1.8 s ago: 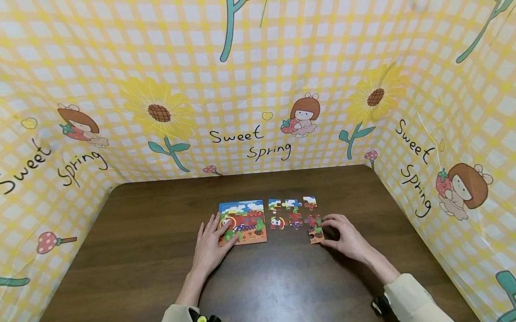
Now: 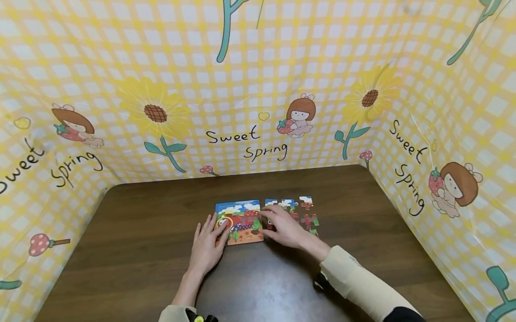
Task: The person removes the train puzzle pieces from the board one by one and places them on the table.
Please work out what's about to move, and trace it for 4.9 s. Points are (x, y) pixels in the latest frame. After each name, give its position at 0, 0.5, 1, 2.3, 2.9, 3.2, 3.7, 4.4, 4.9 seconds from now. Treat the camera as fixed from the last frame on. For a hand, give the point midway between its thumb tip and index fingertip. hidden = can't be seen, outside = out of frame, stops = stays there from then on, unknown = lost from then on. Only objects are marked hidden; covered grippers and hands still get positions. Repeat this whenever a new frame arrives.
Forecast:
orange edge puzzle piece with cactus and train wheels: (239, 236) (239, 236) (238, 237) (239, 237) (239, 234) (241, 233) (261, 232) (273, 231) (287, 233)
right hand: (251, 221) (236, 230) (235, 234) (231, 233) (231, 230) (236, 227) (255, 226) (268, 225) (280, 229)

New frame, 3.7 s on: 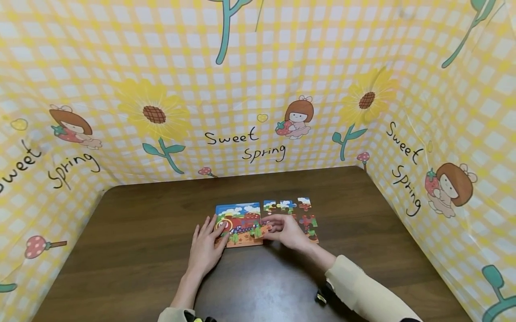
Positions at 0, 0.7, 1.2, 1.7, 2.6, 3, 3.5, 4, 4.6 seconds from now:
orange edge puzzle piece with cactus and train wheels: (260, 233) (272, 232) (285, 233) (290, 235) (292, 238) stops
right hand: (254, 227) (267, 226) (279, 230) (283, 230) (284, 234) (286, 234) (287, 234) (285, 227) (282, 218)

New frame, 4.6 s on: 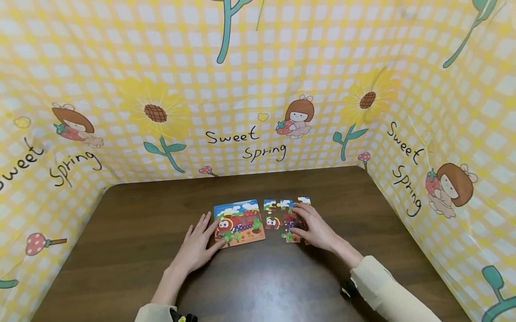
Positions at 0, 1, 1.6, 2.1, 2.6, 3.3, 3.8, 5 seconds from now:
orange corner puzzle piece with green cactus: (224, 239) (224, 239) (224, 239) (224, 239) (220, 242) (220, 241) (220, 240) (254, 236)
right hand: (282, 217) (245, 222) (224, 226) (221, 236) (220, 236) (219, 237) (217, 235) (248, 232)

